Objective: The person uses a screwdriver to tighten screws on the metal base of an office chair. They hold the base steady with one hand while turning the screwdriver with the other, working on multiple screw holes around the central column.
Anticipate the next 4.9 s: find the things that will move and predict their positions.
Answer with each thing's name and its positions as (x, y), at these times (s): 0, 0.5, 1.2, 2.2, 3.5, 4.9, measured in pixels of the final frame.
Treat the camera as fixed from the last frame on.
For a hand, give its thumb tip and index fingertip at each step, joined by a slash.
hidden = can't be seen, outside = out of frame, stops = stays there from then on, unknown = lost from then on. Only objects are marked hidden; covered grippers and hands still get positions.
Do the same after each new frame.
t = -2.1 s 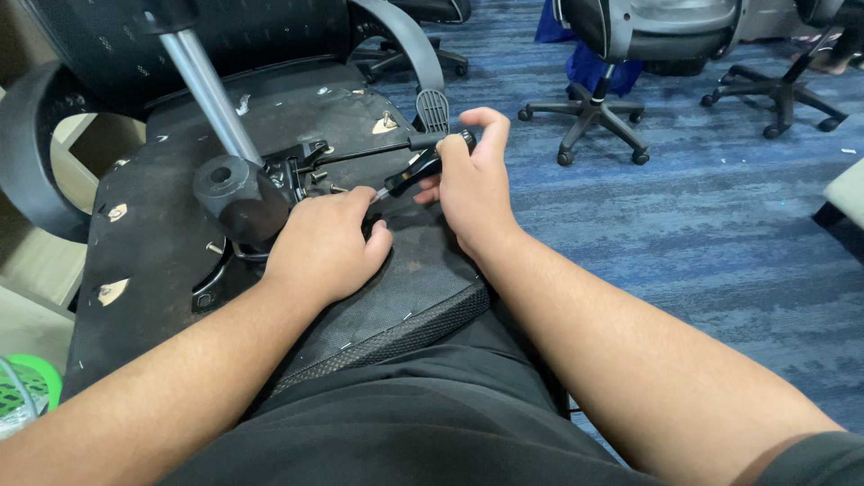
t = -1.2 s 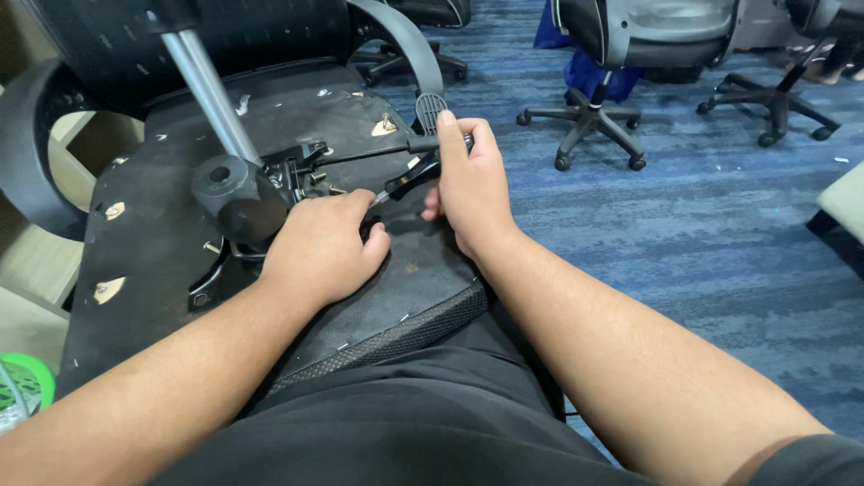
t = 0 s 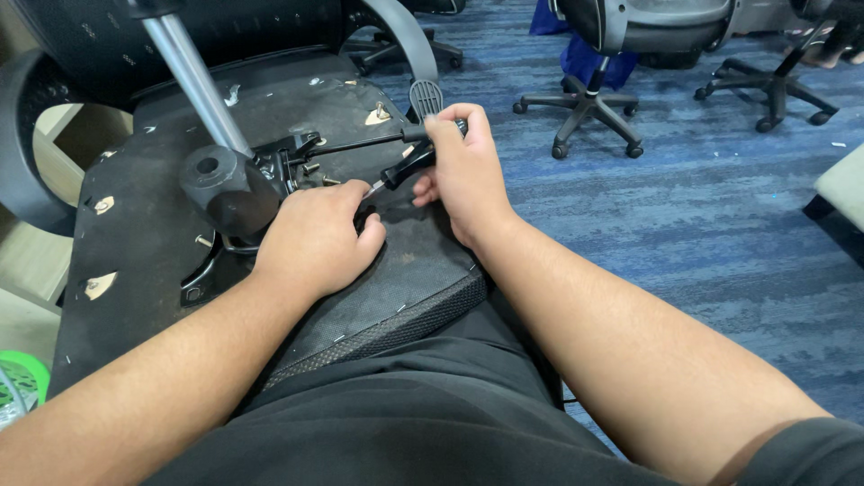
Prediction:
left hand: (375, 219)/(360, 207) (376, 219)/(365, 197) (375, 218)/(360, 199) (373, 219)/(357, 208) (373, 220)/(359, 205) (362, 220)/(368, 177)
right hand: (431, 124)/(438, 125) (415, 114)/(436, 111) (423, 117)/(431, 118) (429, 133)/(440, 114) (417, 128)/(430, 127) (413, 120)/(431, 121)

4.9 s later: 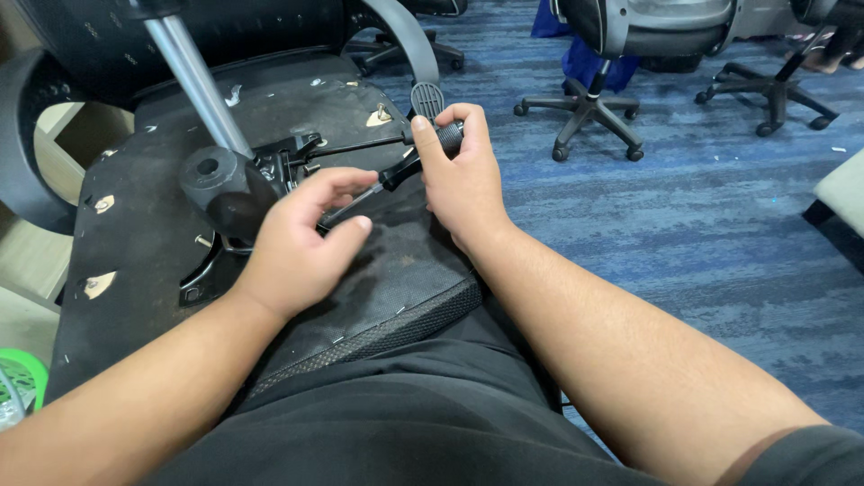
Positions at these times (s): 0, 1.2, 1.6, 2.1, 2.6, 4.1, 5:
black-handled screwdriver: (401, 170) (394, 168) (316, 118) (54, 342) (95, 312) (398, 145) (395, 151)
black metal chair base mechanism with column and lever: (238, 193) (238, 193) (238, 193) (238, 193) (238, 193) (231, 192) (252, 180)
left hand: (364, 222)/(371, 179) (284, 215)/(337, 219) (368, 274)/(392, 259) (399, 270)/(416, 241) (397, 253)/(421, 225) (267, 219)/(187, 139) (296, 203)/(203, 147)
right hand: (416, 123)/(434, 123) (414, 125)/(437, 118) (351, 113)/(380, 78) (99, 337)/(112, 261) (111, 265)/(138, 222) (439, 120)/(448, 126) (435, 124)/(444, 129)

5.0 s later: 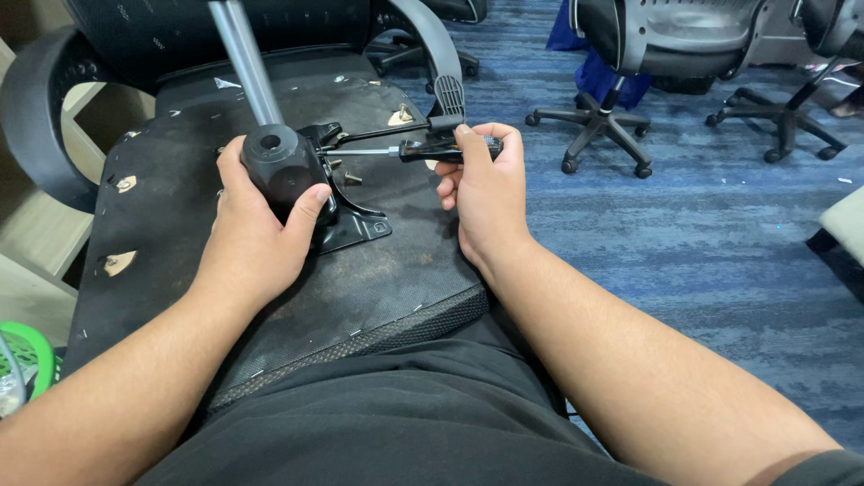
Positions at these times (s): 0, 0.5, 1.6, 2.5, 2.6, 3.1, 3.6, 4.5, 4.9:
black-handled screwdriver: (421, 151) (421, 153) (422, 151) (429, 150) (430, 150) (439, 145) (373, 201) (409, 173) (436, 165)
left hand: (323, 195)/(239, 135) (328, 195)/(250, 137) (321, 193)/(260, 152) (345, 192)/(262, 144) (346, 197)/(267, 142) (232, 267)/(231, 252) (256, 273)/(250, 260) (242, 270)/(244, 265) (246, 277)/(246, 268)
right hand: (463, 128)/(470, 133) (461, 127)/(470, 132) (464, 127)/(472, 132) (468, 129)/(484, 129) (467, 129)/(486, 128) (492, 126)/(505, 125) (417, 161)/(431, 153) (439, 137)/(470, 124) (459, 110)/(490, 106)

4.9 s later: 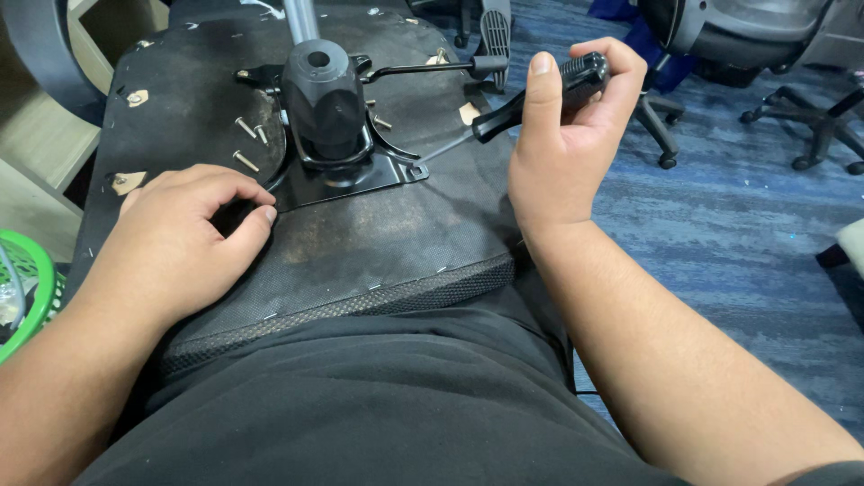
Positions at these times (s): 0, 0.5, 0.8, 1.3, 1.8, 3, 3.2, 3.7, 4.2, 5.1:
black-handled screwdriver: (497, 119) (394, 150) (362, 162) (354, 156) (364, 157) (378, 164) (380, 170) (377, 166) (377, 169) (377, 158)
left hand: (267, 215)/(266, 204) (268, 214)/(252, 208) (264, 209)/(254, 200) (279, 206)/(297, 186) (273, 204)/(304, 183) (275, 206)/(302, 183) (276, 206)/(303, 185) (275, 203)/(300, 183) stops
right hand: (539, 57)/(575, 57) (426, 133)/(473, 96) (385, 166)/(426, 116) (374, 151)/(398, 86) (402, 144)/(428, 92) (419, 148)/(432, 107) (415, 133)/(428, 124) (426, 166)/(442, 113) (421, 127)/(430, 122) (425, 144)/(439, 102)

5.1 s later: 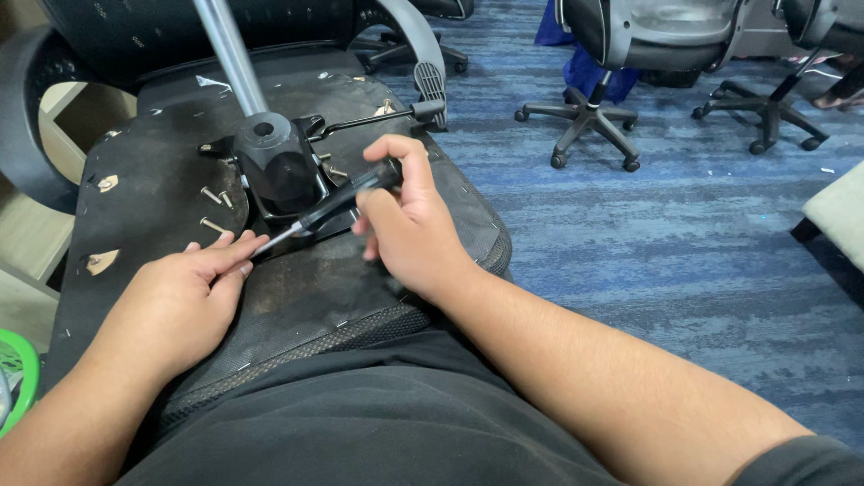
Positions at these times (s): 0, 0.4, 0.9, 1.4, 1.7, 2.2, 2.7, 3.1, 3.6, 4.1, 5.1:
right hand: (365, 191)/(372, 154) (369, 201)/(373, 158) (357, 175)/(362, 172) (360, 170)/(359, 166) (367, 159)/(361, 173) (362, 172)/(365, 169) (370, 198)/(372, 159) (365, 184)/(370, 158) (367, 170)/(366, 167) (370, 166)/(367, 169) (370, 193)/(375, 157)

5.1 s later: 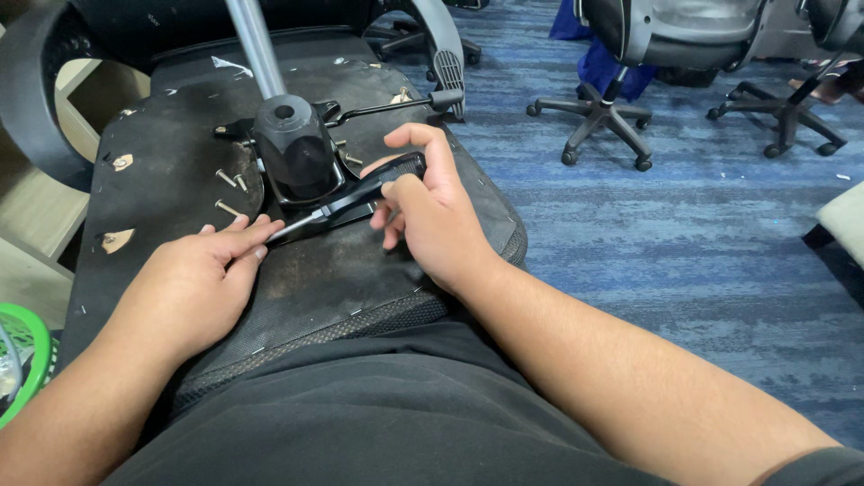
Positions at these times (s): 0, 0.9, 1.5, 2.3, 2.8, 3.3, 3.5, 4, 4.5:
right hand: (390, 183)/(396, 147) (384, 163)/(386, 166) (391, 191)/(399, 151) (385, 180)/(393, 142) (383, 164)/(383, 160) (380, 175)/(388, 149) (382, 175)/(390, 150) (384, 156)/(384, 160) (379, 167)/(384, 161)

